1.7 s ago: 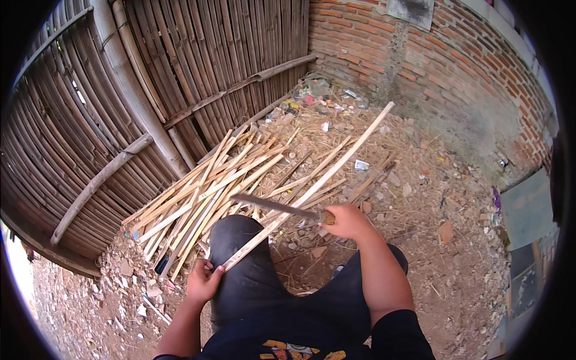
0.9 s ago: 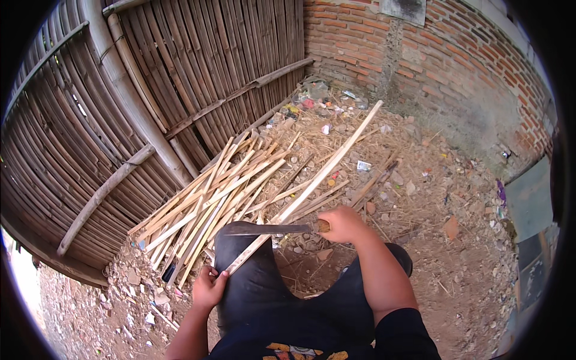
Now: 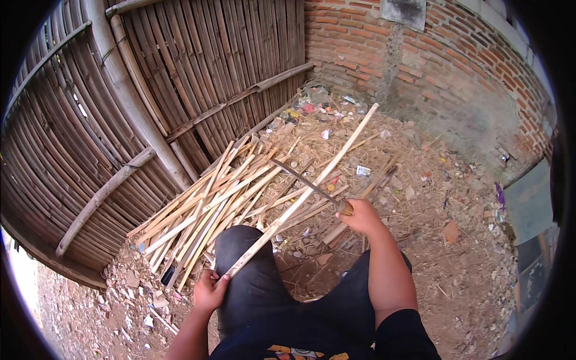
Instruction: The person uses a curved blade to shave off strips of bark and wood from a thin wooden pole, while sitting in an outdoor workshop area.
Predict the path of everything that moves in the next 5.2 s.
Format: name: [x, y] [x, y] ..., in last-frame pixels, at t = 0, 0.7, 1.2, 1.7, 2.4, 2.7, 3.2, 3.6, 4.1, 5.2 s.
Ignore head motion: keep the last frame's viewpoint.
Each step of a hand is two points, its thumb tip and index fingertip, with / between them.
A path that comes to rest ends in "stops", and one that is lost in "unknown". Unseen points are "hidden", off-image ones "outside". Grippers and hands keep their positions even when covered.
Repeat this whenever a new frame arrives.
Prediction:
curved blade with wooden handle: [314, 188] [306, 195] [297, 210] [282, 229] [284, 223] [291, 218] [291, 213] [291, 216] [297, 208] [295, 206]
right hand: [336, 216]/[345, 211] [332, 223]/[339, 216] [330, 229]/[335, 220] [321, 239]/[323, 229] [321, 238]/[323, 228] [328, 232]/[330, 223] stops

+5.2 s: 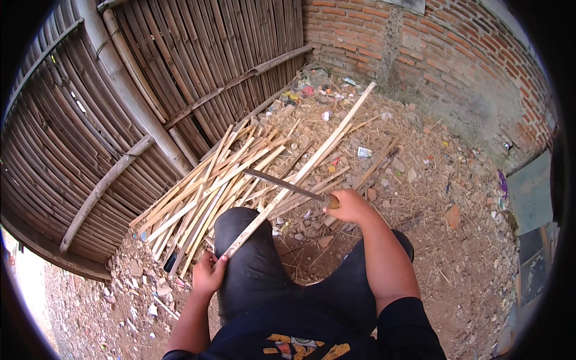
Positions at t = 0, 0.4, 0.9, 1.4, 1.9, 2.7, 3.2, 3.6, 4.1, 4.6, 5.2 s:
curved blade with wooden handle: [293, 187] [292, 187] [289, 188] [290, 188] [290, 188] [289, 187] [289, 187] [289, 187] [286, 205] [285, 205] [286, 200]

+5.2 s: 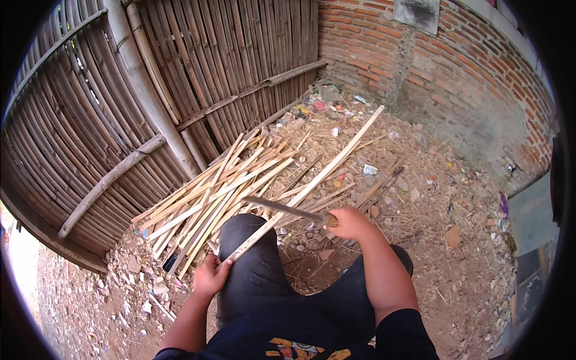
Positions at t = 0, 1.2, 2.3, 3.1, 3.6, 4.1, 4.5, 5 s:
curved blade with wooden handle: [292, 211] [312, 189] [294, 205] [294, 206] [293, 206] [293, 206] [294, 206] [319, 181]
right hand: [326, 229]/[328, 219] [335, 219]/[341, 213] [326, 228]/[329, 217] [326, 227]/[330, 215] [326, 228]/[333, 220] [326, 228]/[331, 219] [325, 229]/[328, 215] [337, 214]/[343, 208]

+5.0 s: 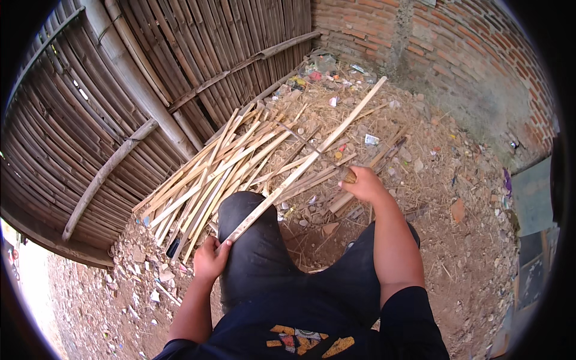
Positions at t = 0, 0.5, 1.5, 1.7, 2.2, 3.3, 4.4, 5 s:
curved blade with wooden handle: [319, 153] [310, 163] [309, 163] [307, 163] [312, 160] [290, 184] [310, 162] [297, 175]
right hand: [338, 187]/[345, 181] [338, 191]/[343, 184] [337, 193]/[342, 186] [335, 194]/[341, 187] [336, 191]/[343, 184] [326, 204]/[329, 192] [338, 192]/[343, 184] [329, 200]/[332, 188]

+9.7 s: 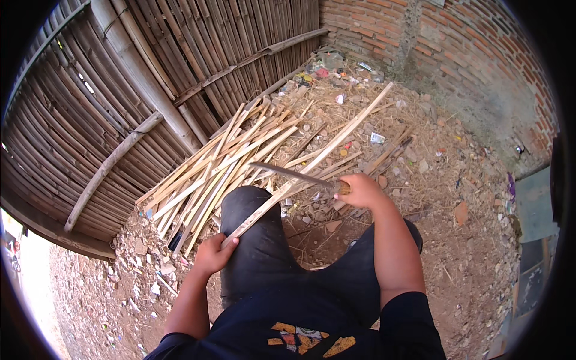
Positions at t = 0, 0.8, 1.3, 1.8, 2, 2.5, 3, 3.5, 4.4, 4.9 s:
curved blade with wooden handle: [302, 176] [316, 162] [301, 174] [311, 163] [300, 175] [315, 160] [304, 172] [304, 172] [310, 165] [303, 175]

